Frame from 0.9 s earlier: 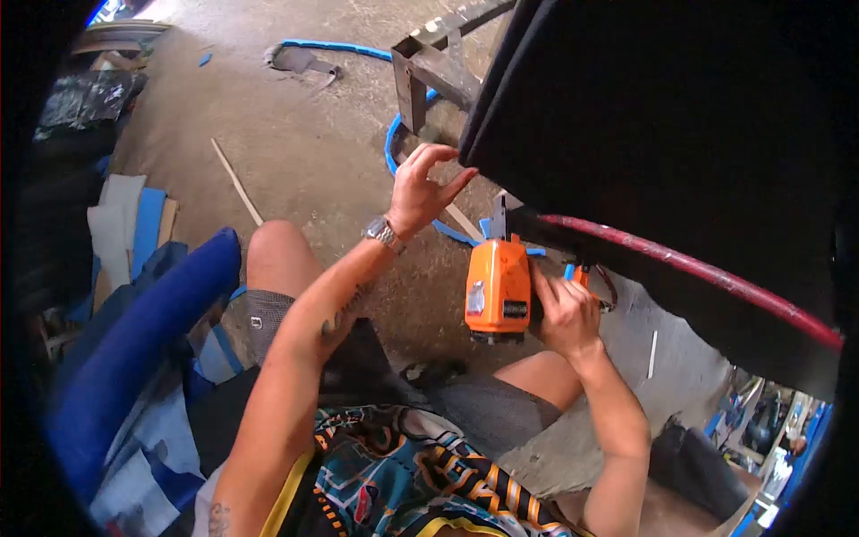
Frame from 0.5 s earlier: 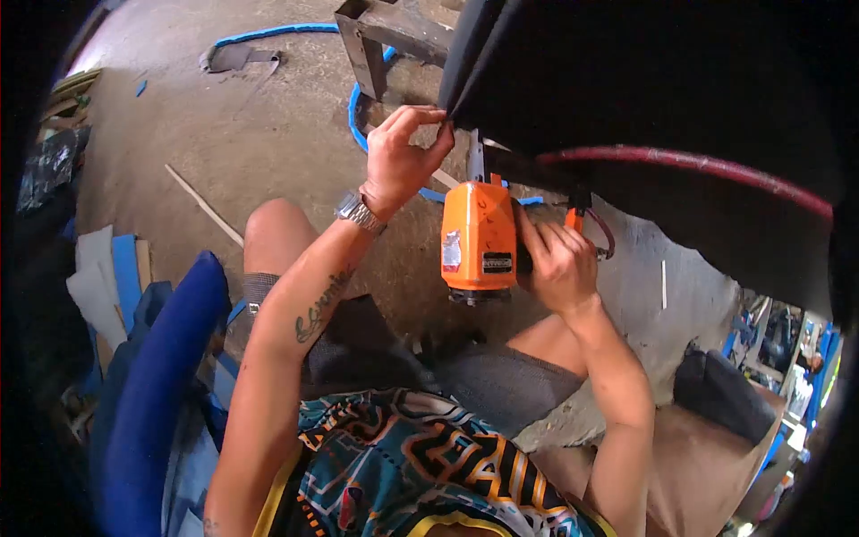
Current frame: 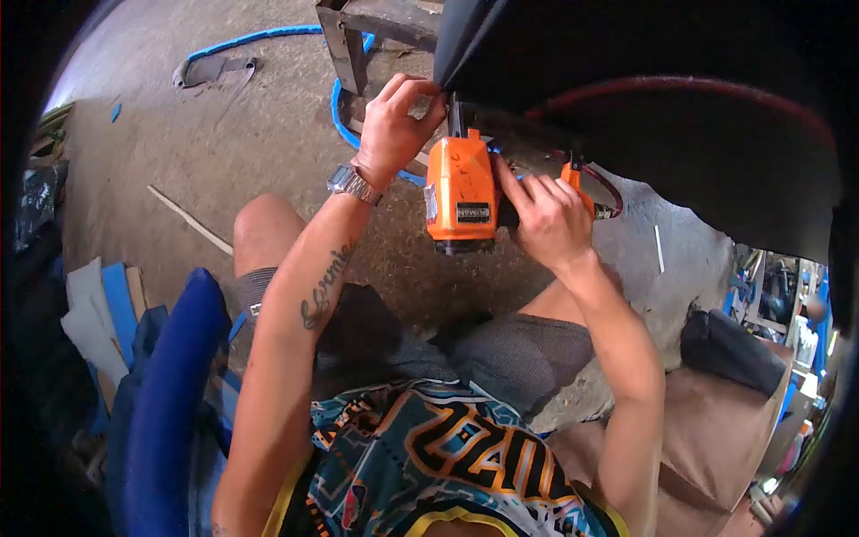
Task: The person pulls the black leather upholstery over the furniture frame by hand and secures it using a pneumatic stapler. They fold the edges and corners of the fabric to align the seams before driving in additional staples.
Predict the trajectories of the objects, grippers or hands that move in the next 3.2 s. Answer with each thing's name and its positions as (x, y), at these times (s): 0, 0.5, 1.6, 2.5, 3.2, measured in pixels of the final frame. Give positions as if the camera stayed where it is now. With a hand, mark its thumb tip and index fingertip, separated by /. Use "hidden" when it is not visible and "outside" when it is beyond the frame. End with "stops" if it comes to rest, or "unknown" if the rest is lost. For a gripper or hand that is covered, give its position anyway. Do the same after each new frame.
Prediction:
orange pneumatic stapler: (479, 184) (474, 177) (476, 240) (469, 260) (471, 258)
left hand: (437, 100)/(436, 88) (440, 98)/(439, 87) (458, 93)/(431, 77) (452, 93)/(441, 87) (445, 95)/(442, 89)
right hand: (525, 200)/(497, 161) (523, 199)/(499, 151) (495, 269)/(487, 231) (476, 279)/(474, 259) (477, 281)/(473, 253)

